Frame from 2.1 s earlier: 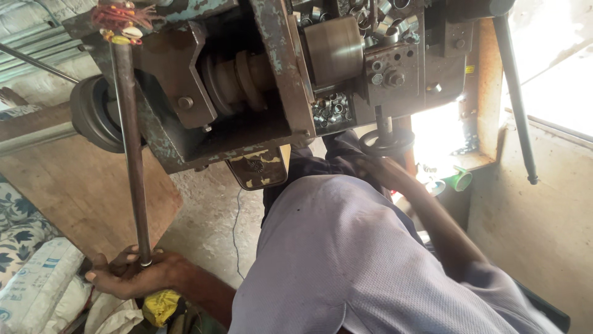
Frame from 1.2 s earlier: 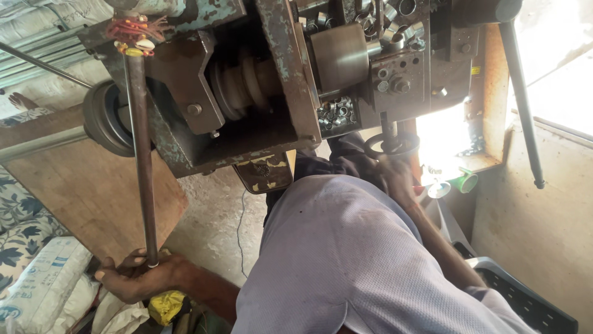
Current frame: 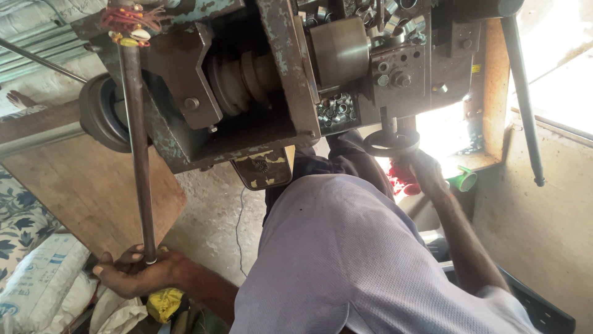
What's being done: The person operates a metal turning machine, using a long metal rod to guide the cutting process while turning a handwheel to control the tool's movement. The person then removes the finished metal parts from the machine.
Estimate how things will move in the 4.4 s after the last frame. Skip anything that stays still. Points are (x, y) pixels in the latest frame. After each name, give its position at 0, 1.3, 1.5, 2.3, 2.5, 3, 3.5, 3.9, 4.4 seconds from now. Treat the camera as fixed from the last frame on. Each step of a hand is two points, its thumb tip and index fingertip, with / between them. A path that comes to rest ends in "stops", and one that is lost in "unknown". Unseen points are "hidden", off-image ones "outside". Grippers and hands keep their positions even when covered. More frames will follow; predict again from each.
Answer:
left hand: (95, 273)/(113, 249) (103, 280)/(126, 256) (110, 277)/(127, 259) (131, 251)/(97, 271) (101, 275)/(104, 253) (128, 258)/(100, 270) (125, 263)/(102, 265) (120, 265)/(98, 262) (128, 262)/(99, 272)
right hand: (401, 159)/(400, 156) (428, 142)/(399, 154) (437, 136)/(402, 145) (402, 135)/(396, 141) (373, 156)/(373, 155) (375, 157)/(381, 143) (404, 147)/(394, 150) (438, 132)/(410, 154) (374, 140)/(377, 141)

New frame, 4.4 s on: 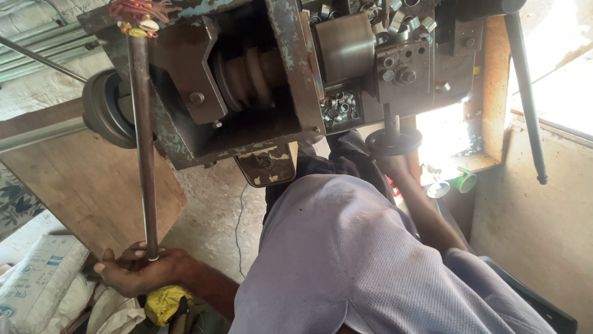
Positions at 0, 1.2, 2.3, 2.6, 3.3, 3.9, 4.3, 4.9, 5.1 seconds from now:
left hand: (128, 256)/(99, 265) (118, 263)/(102, 258) (130, 258)/(100, 266) (132, 255)/(105, 266) (94, 270)/(113, 248) (130, 258)/(102, 266) (102, 274)/(116, 249) (125, 253)/(96, 263) (133, 253)/(100, 268)
right hand: (374, 140)/(377, 141) (379, 154)/(376, 157) (413, 142)/(404, 155) (392, 138)/(389, 143) (376, 158)/(373, 151) (413, 146)/(395, 152) (439, 133)/(411, 158) (401, 148)/(393, 151) (370, 152)/(367, 147)

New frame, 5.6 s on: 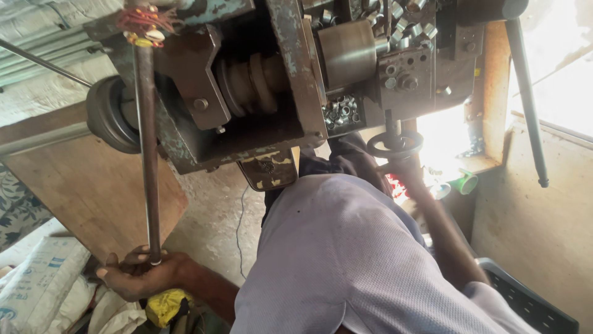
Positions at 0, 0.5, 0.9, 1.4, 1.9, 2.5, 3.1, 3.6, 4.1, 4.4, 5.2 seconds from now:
left hand: (131, 256)/(101, 271) (105, 277)/(113, 249) (121, 273)/(110, 258) (132, 261)/(103, 273) (158, 259)/(130, 277) (147, 258)/(122, 264) (103, 281)/(119, 252) (119, 269)/(118, 251) (130, 262)/(108, 262) (131, 256)/(100, 270) (133, 257)/(105, 271)
right hand: (392, 161)/(392, 150) (413, 150)/(396, 160) (437, 135)/(407, 154) (378, 139)/(378, 143) (387, 145)/(389, 135) (375, 143)/(385, 123) (369, 152)/(368, 152) (424, 144)/(401, 154) (417, 140)/(399, 147) (385, 138)/(385, 138) (377, 158)/(376, 153)

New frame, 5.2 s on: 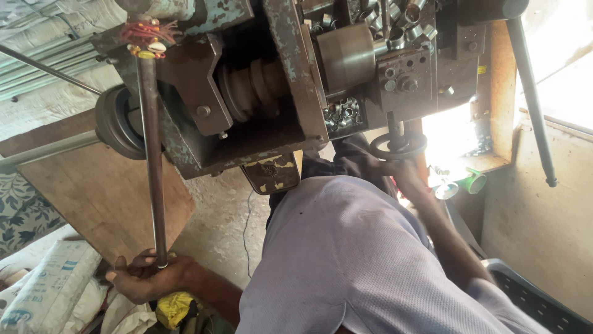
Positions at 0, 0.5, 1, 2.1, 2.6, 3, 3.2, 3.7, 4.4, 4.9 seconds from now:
left hand: (141, 260)/(115, 274) (130, 274)/(112, 260) (118, 278)/(127, 255) (123, 282)/(136, 256) (120, 276)/(118, 256) (115, 278)/(121, 253) (115, 279)/(127, 252) (111, 276)/(129, 252) (124, 282)/(137, 255) (137, 268)/(115, 270)
right hand: (381, 159)/(380, 154) (386, 162)/(394, 160) (443, 137)/(410, 149) (388, 139)/(388, 140) (400, 145)/(399, 140) (424, 147)/(403, 155) (437, 140)/(406, 151) (385, 157)/(382, 153) (397, 142)/(398, 141) (391, 147)/(389, 145)

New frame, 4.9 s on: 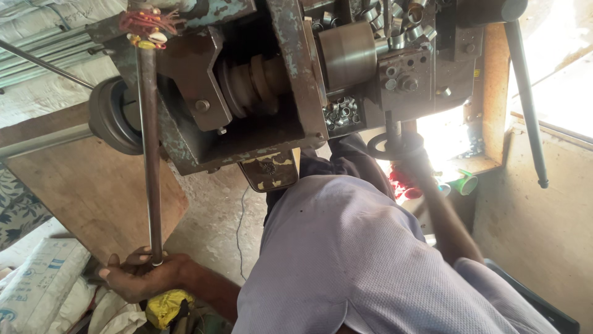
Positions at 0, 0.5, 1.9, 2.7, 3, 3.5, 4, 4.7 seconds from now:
left hand: (134, 265)/(111, 267) (134, 270)/(112, 265) (128, 273)/(119, 253) (120, 272)/(116, 254) (127, 262)/(122, 255) (109, 277)/(123, 249) (99, 279)/(111, 252) (111, 280)/(135, 259)
right hand: (390, 147)/(387, 145) (433, 140)/(404, 148) (390, 142)/(396, 129) (419, 146)/(400, 155) (438, 138)/(404, 150) (396, 151)/(392, 154) (375, 162)/(373, 141) (390, 148)/(388, 142)

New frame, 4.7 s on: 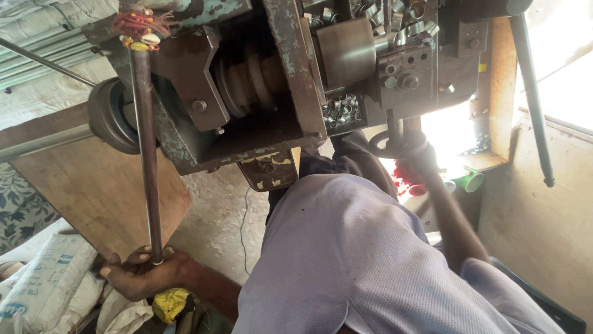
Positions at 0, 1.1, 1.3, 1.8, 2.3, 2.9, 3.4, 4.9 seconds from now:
long metal lever with red thread and shells: (148, 154) (149, 154) (147, 152) (154, 152) (147, 155) (146, 154) (146, 153) (168, 124)
dark metal handwheel: (397, 143) (398, 144) (397, 144) (396, 142) (396, 142) (397, 142) (397, 140) (395, 129)
left hand: (112, 279)/(136, 258) (131, 258)/(104, 269) (137, 259)/(111, 271) (143, 255)/(114, 272) (107, 279)/(122, 249) (128, 264)/(119, 257) (112, 277)/(118, 252) (195, 233)/(197, 223)
right hand: (392, 147)/(390, 141) (420, 142)/(404, 154) (368, 149)/(371, 146) (378, 149)/(377, 144) (408, 154)/(399, 150) (423, 141)/(403, 149) (446, 131)/(415, 151) (407, 139)/(408, 139)

